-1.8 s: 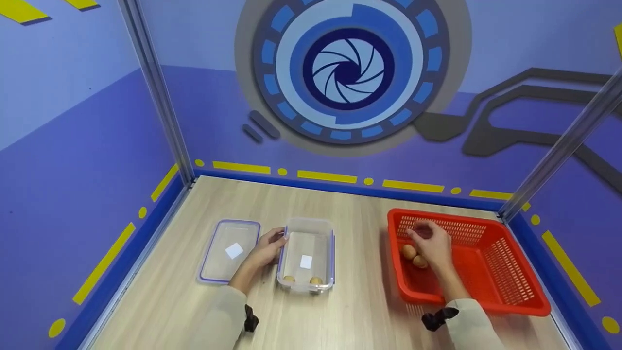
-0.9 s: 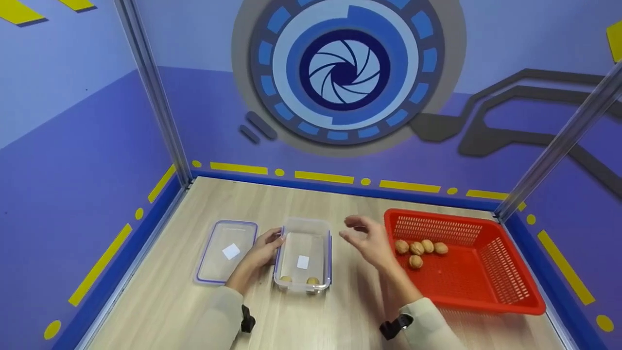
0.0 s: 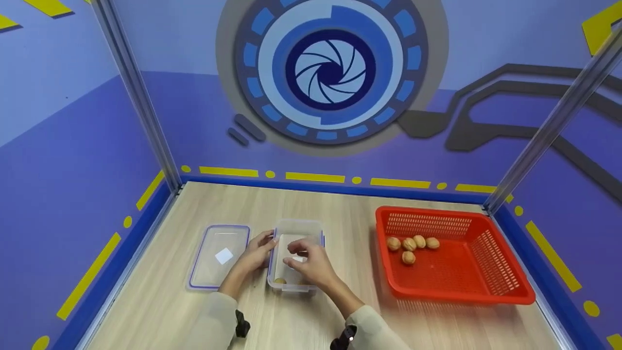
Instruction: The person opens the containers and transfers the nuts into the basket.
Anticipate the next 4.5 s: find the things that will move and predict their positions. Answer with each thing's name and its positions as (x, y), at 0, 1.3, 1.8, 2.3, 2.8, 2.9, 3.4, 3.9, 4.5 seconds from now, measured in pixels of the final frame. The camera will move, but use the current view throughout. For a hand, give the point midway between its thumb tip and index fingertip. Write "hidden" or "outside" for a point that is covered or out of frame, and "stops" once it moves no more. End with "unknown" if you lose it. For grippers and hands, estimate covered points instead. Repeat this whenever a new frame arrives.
light brown walnut: (280, 282) (280, 282) (280, 281) (279, 280) (279, 279) (280, 279) (282, 277) (287, 268) (318, 248)
right hand: (291, 257) (285, 279) (288, 282) (287, 282) (287, 280) (287, 280) (287, 277) (294, 269) (321, 252)

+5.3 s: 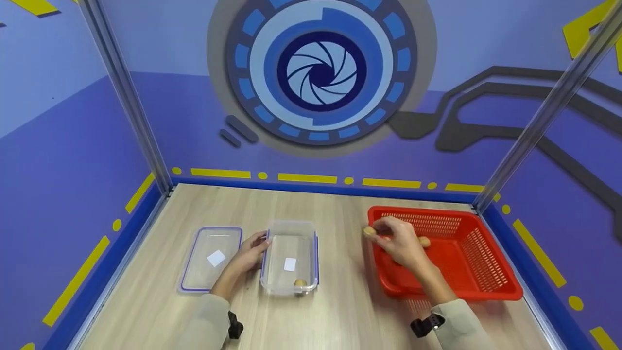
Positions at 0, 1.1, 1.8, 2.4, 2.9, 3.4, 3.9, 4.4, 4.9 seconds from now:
light brown walnut: (369, 232) hidden hidden (389, 257) stops
light brown walnut: (300, 284) (300, 284) (300, 284) (300, 284) (300, 281) (300, 279) (300, 276) (299, 275) (305, 269)
right hand: (373, 236) (395, 242) (354, 240) (309, 261) (299, 274) (298, 280) (302, 282) (298, 278) (305, 273)

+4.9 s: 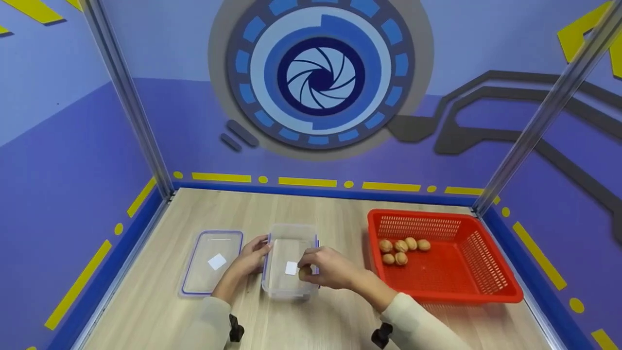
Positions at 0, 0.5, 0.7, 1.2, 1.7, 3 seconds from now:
light brown walnut: (305, 272) (339, 248) (354, 239) (382, 232) (385, 238) (385, 254)
right hand: (305, 276) (338, 251) (354, 242) (384, 233) (389, 238) (389, 237)

